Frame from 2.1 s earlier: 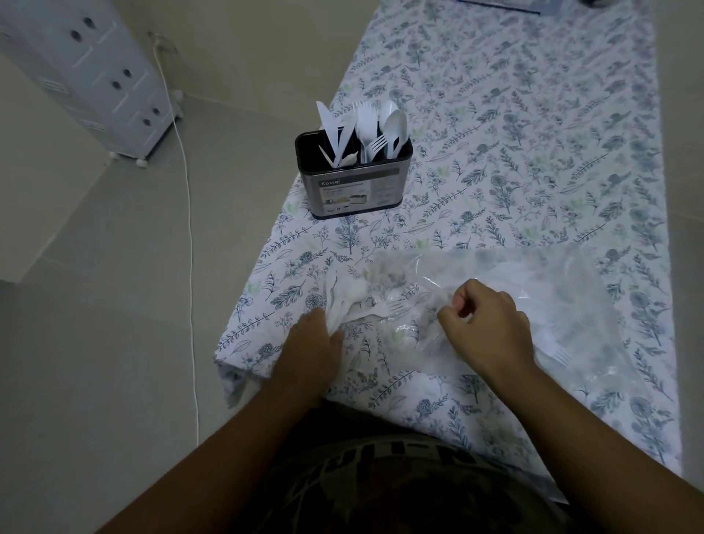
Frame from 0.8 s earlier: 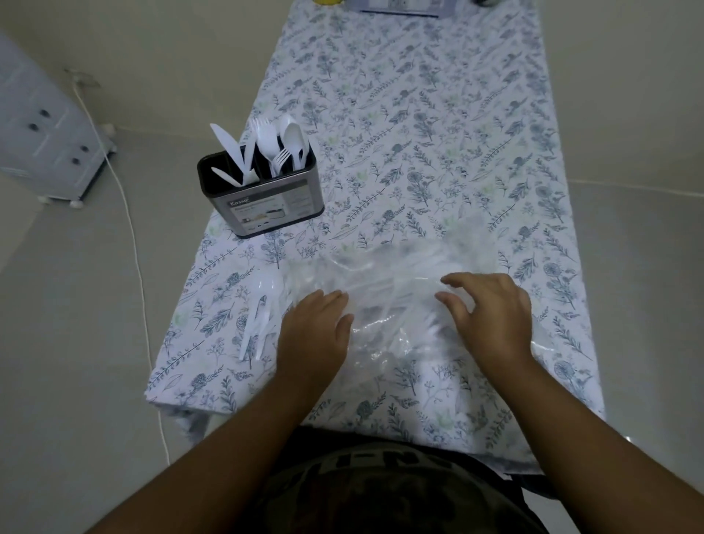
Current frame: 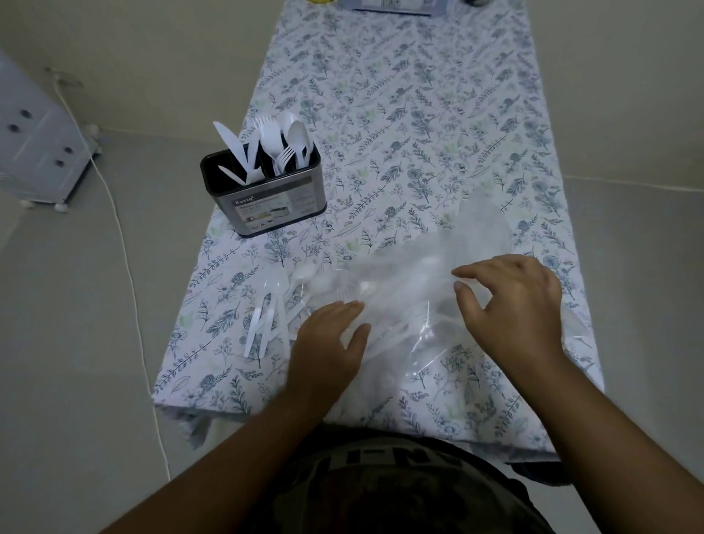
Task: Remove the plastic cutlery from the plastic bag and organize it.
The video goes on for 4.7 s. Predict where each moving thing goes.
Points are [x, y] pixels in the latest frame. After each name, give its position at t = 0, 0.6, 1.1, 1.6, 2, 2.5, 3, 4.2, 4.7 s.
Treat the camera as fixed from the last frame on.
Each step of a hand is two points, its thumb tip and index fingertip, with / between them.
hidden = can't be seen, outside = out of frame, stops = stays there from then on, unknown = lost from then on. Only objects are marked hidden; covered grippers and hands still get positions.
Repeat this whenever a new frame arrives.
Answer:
clear plastic bag: [435, 297] [439, 298] [443, 294] [440, 289] [448, 276] [470, 270] [483, 272] [463, 272] [466, 274]
handful of white plastic cutlery: [380, 308] [338, 329] [367, 318] [371, 299] [366, 295] [317, 297] [307, 287] [324, 261] [324, 261]
left hand: [365, 325]/[360, 303] [314, 298]/[333, 309] [381, 340]/[359, 301] [377, 315]/[373, 299] [356, 312]/[347, 306] [307, 324]/[297, 327] [303, 313]/[292, 321] [374, 325]/[373, 310] [384, 314]/[379, 296]
right hand: [463, 286]/[459, 273] [368, 311]/[378, 320] [388, 303]/[393, 316] [401, 293]/[406, 307] [416, 276]/[419, 287] [421, 264]/[426, 267] [448, 270]/[450, 277] [413, 298]/[421, 310] [418, 287]/[425, 301]

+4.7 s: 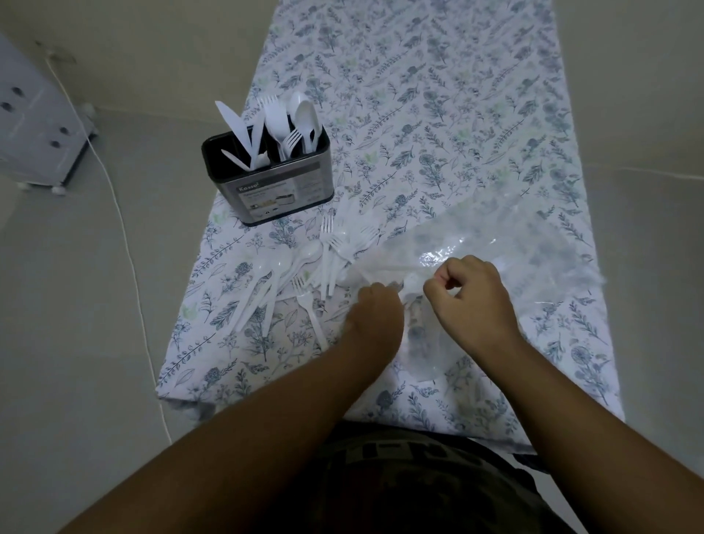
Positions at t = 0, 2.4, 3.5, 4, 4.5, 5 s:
clear plastic bag: [484, 270] [442, 274] [468, 269] [469, 269] [469, 267] [461, 277]
left hand: [394, 308]/[389, 289] [390, 322]/[383, 316] [331, 328]/[317, 329] [415, 361]/[404, 305] [397, 352]/[396, 311] [336, 293]/[326, 308]
right hand: [433, 282]/[439, 297] [441, 273]/[436, 244] [432, 360]/[424, 340] [446, 369]/[479, 315] [434, 360]/[440, 316] [383, 314]/[374, 302]

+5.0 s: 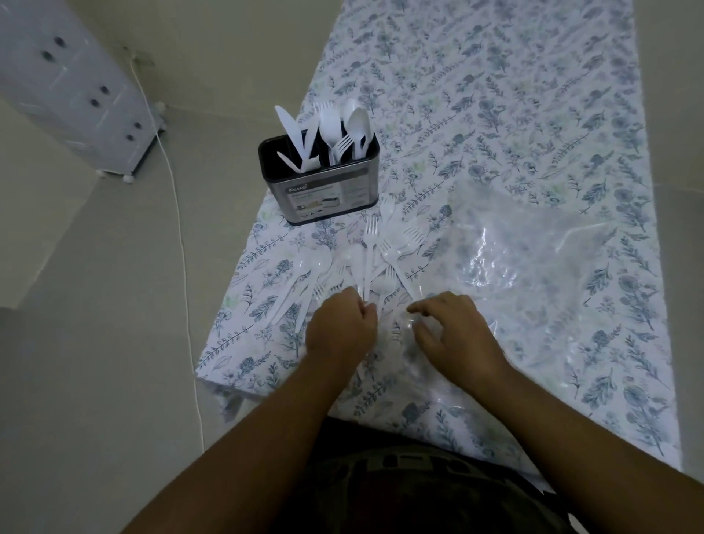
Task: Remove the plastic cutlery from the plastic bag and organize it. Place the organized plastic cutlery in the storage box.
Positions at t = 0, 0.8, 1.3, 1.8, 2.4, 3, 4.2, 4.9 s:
bunch of white plastic knives: hidden [413, 287] [390, 304] [395, 310] [410, 307] [429, 305] [449, 303] [449, 294]
left hand: [372, 299]/[360, 312] [344, 343]/[325, 348] [349, 328]/[336, 339] [309, 296]/[300, 289] [304, 281]/[296, 276] [372, 279]/[361, 286] [424, 309]/[427, 293] [377, 245]/[364, 256]
right hand: [417, 324]/[409, 312] [404, 299]/[394, 307] [374, 319]/[370, 319] [385, 313]/[373, 311] [394, 307]/[388, 313] [421, 306]/[419, 305] [435, 308]/[426, 307] [434, 296]/[424, 289]

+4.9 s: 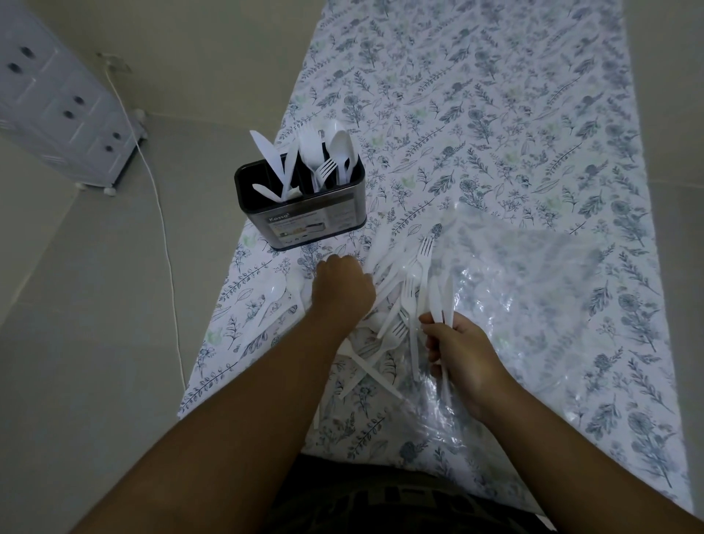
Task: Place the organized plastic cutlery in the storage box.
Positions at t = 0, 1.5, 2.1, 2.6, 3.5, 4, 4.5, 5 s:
bunch of white plastic knives: [443, 325] [442, 341] [401, 350] [424, 366] [466, 359] [457, 358] [434, 337] [400, 338]
left hand: [366, 271]/[353, 283] [379, 292]/[362, 298] [406, 367]/[388, 389] [369, 355]/[363, 365] [389, 328]/[382, 307] [386, 339]/[368, 304] [318, 331]/[303, 305] [311, 315]/[305, 320]
right hand: [428, 327]/[417, 320] [418, 333]/[413, 332] [392, 333]/[380, 334] [406, 342]/[402, 355] [432, 347]/[434, 354] [429, 353]/[425, 350] [421, 352]/[419, 342] [387, 354]/[397, 349]

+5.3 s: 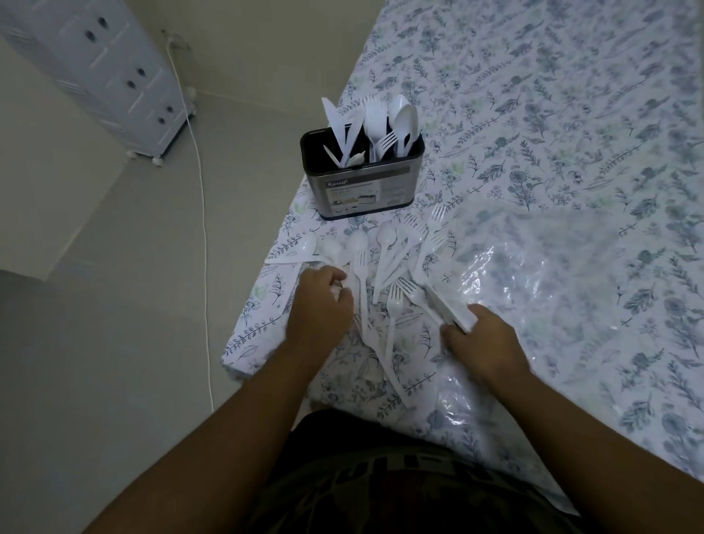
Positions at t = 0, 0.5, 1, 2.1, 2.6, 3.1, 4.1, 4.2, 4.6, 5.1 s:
bunch of white plastic knives: [453, 310] [471, 305] [475, 311] [450, 278] [432, 289] [381, 231] [315, 140] stops
left hand: [347, 288]/[345, 276] [370, 297]/[354, 271] [373, 299]/[355, 271] [412, 297]/[439, 294] [427, 288]/[431, 276] [373, 248]/[379, 229] [304, 142]/[307, 144] [301, 148]/[296, 162] [327, 268]/[322, 278] [342, 327]/[336, 321]
right hand: [446, 326]/[452, 323] [456, 315]/[463, 317] [452, 323]/[448, 318] [419, 284]/[421, 265] [430, 290]/[400, 298] [378, 244]/[364, 244] [315, 136]/[324, 138] [327, 122]/[338, 119] [378, 234]/[372, 237] [372, 281]/[381, 283]

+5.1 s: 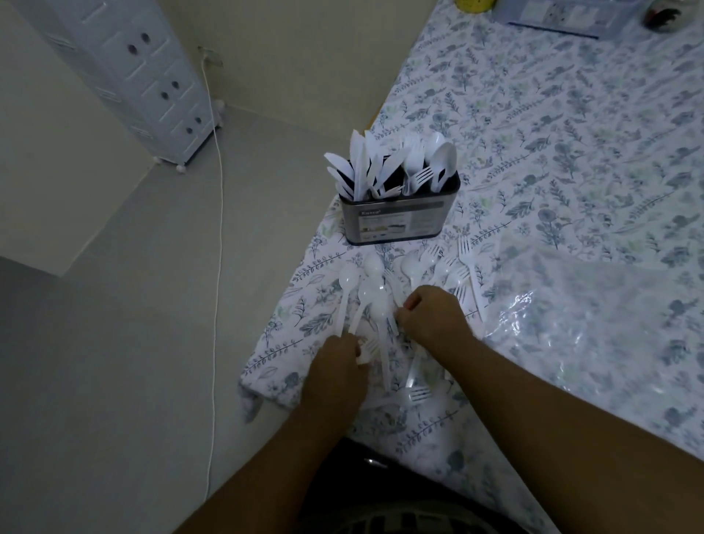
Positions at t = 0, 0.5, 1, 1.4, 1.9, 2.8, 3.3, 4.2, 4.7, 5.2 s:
bunch of white plastic forks: hidden [447, 347] [492, 376] [488, 380] [479, 387] [486, 385] [484, 379] [502, 358] [525, 365] [497, 362]
left hand: [365, 356]/[359, 349] [396, 339]/[386, 338] [394, 405]/[399, 387] [410, 381]/[407, 372] [429, 374]/[420, 378] [420, 352]/[419, 352] [454, 363]/[465, 364] [497, 313]/[491, 335] [470, 336]/[467, 325] [467, 330]/[473, 327]
right hand: [398, 311]/[406, 313] [433, 332]/[430, 344] [473, 355]/[466, 361] [470, 371]/[462, 361] [463, 392]/[453, 372] [473, 384]/[459, 371] [470, 376]/[457, 370] [485, 341]/[471, 347] [505, 357]/[499, 352] [482, 345]/[469, 352]

